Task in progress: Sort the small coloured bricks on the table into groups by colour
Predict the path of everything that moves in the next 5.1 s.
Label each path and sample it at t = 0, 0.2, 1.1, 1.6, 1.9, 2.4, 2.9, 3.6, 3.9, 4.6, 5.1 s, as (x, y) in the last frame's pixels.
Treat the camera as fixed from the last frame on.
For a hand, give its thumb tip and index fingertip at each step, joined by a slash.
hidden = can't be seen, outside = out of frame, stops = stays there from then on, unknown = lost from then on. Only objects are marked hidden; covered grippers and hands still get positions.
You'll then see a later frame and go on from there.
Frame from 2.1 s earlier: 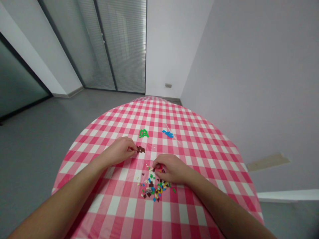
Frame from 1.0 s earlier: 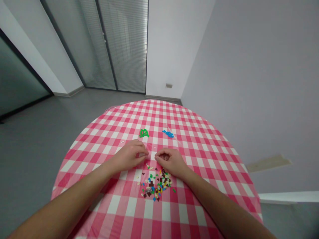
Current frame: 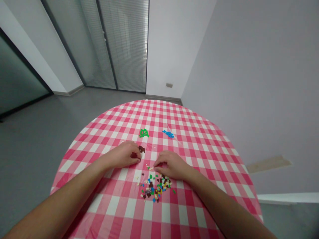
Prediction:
small brown brick: (140, 159) (140, 157) (140, 152) hidden hidden hidden hidden hidden hidden hidden hidden
left hand: (139, 159)/(139, 163) (140, 156)/(139, 161) (139, 152)/(138, 156) (148, 158)/(149, 159) (152, 159)/(152, 161) (146, 156)/(147, 159) (145, 154)/(147, 158) (146, 156)/(147, 160) (146, 156)/(147, 160) (146, 157)/(146, 162) (146, 164)/(148, 167)
right hand: (156, 169)/(154, 170) (156, 163)/(155, 165) (157, 158)/(156, 160) (156, 162)/(152, 161) (158, 161)/(153, 161) (152, 168)/(151, 168) (154, 167)/(153, 169) (177, 145)/(177, 149) (176, 146)/(176, 148) (171, 147)/(169, 149) (159, 153)/(158, 154)

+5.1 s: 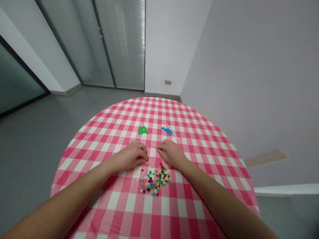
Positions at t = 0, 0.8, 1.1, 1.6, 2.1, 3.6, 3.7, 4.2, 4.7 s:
left hand: (146, 160)/(147, 163) (148, 152)/(151, 155) (149, 152)/(152, 155) (148, 151)/(150, 154) (145, 152)/(149, 155) (142, 147)/(147, 149) stops
right hand: (158, 150)/(157, 150) (158, 147)/(156, 144) (159, 147)/(157, 143) (159, 145)/(158, 140) (158, 146)/(156, 139) (156, 150)/(153, 147) (154, 153)/(152, 153) (155, 152)/(152, 151) (155, 150)/(151, 149)

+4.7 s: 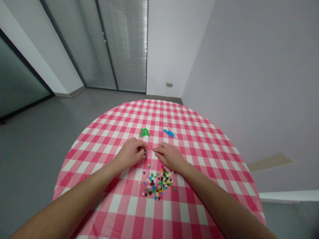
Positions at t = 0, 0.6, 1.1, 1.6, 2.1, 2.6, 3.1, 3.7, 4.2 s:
small tan brick: (149, 165) (149, 165) (152, 161) (154, 155) (160, 147) (164, 145) (156, 145) stops
small green brick: (150, 167) (150, 167) (150, 167) (150, 167) (150, 167) (150, 167) (150, 167) (152, 165) (139, 136)
left hand: (143, 149)/(147, 151) (146, 163)/(151, 165) (150, 163)/(151, 167) (153, 155)/(153, 159) (148, 150)/(153, 152) (143, 146)/(147, 149) (149, 162)/(152, 164) (153, 161)/(153, 165) (137, 137)/(139, 137)
right hand: (156, 153)/(153, 152) (157, 157)/(155, 160) (156, 164)/(153, 165) (154, 158)/(153, 156) (161, 149)/(159, 150) (167, 147)/(163, 147) (163, 149)/(160, 146) stops

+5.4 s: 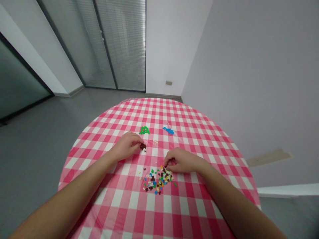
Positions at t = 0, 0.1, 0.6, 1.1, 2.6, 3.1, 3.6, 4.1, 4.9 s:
small brown brick: (145, 169) (145, 169) (145, 168) (151, 160) hidden hidden hidden hidden hidden
small brown brick: (164, 168) (165, 167) (168, 164) (158, 155) (152, 157) (152, 158) (142, 155) (139, 150) hidden
small brown brick: hidden hidden hidden hidden hidden hidden (163, 167) (162, 165) (158, 160)
left hand: (140, 143)/(145, 145) (142, 149)/(146, 151) (147, 168)/(146, 173) (151, 161)/(154, 165) (148, 156)/(151, 159) (152, 157)/(153, 160) (142, 155)/(138, 161) (139, 148)/(140, 152) (140, 147)/(141, 149)
right hand: (169, 168)/(164, 169) (170, 168)/(166, 169) (171, 165)/(168, 167) (161, 155)/(158, 156) (157, 158)/(152, 158) (160, 153)/(156, 154) (166, 167)/(163, 168) (164, 166)/(163, 167) (160, 162)/(158, 161)

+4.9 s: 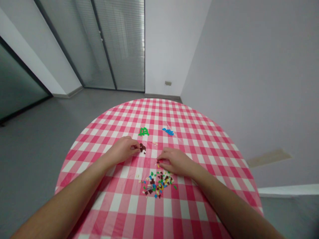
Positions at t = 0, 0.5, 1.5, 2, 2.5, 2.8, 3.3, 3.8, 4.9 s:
small brown brick: (158, 161) (154, 158) (156, 157) (159, 156) (156, 156) (155, 157) (155, 158) (149, 159) (146, 153)
small red brick: hidden hidden hidden hidden hidden hidden (163, 162) (162, 161) (159, 153)
left hand: (139, 148)/(140, 151) (151, 158)/(152, 160) (155, 159)/(156, 160) (157, 159)/(157, 161) (152, 159)/(155, 158) (153, 159)/(154, 160) (155, 158)/(157, 162) (148, 157)/(150, 163) (146, 151)/(147, 154)
right hand: (160, 164)/(157, 163) (156, 159)/(156, 160) (159, 157)/(158, 158) (161, 155)/(160, 156) (159, 156)/(157, 158) (157, 157)/(156, 159) (163, 152)/(162, 153) (163, 160)/(161, 162) (160, 153)/(159, 155)

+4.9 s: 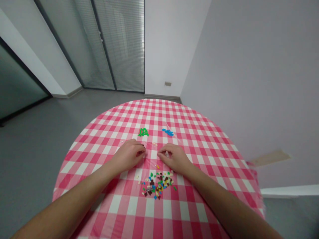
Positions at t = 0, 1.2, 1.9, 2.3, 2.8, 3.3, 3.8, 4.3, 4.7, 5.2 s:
small brown brick: (145, 154) (135, 151) hidden hidden hidden hidden hidden hidden hidden hidden
left hand: (145, 152)/(146, 155) (131, 151)/(134, 154) (133, 148)/(134, 151) (131, 148)/(134, 150) (131, 147)/(133, 148) (131, 149)/(132, 149) (133, 151)/(134, 151) (132, 147)/(133, 148) (128, 147)/(130, 148) (130, 150)/(132, 150)
right hand: (159, 154)/(158, 156) (163, 148)/(163, 152) (165, 157)/(161, 158) (166, 153)/(163, 155) (164, 151)/(163, 152) (164, 153)/(162, 154) (164, 152)/(162, 154) (163, 151)/(160, 151) (163, 151)/(160, 151) (163, 153)/(161, 155)

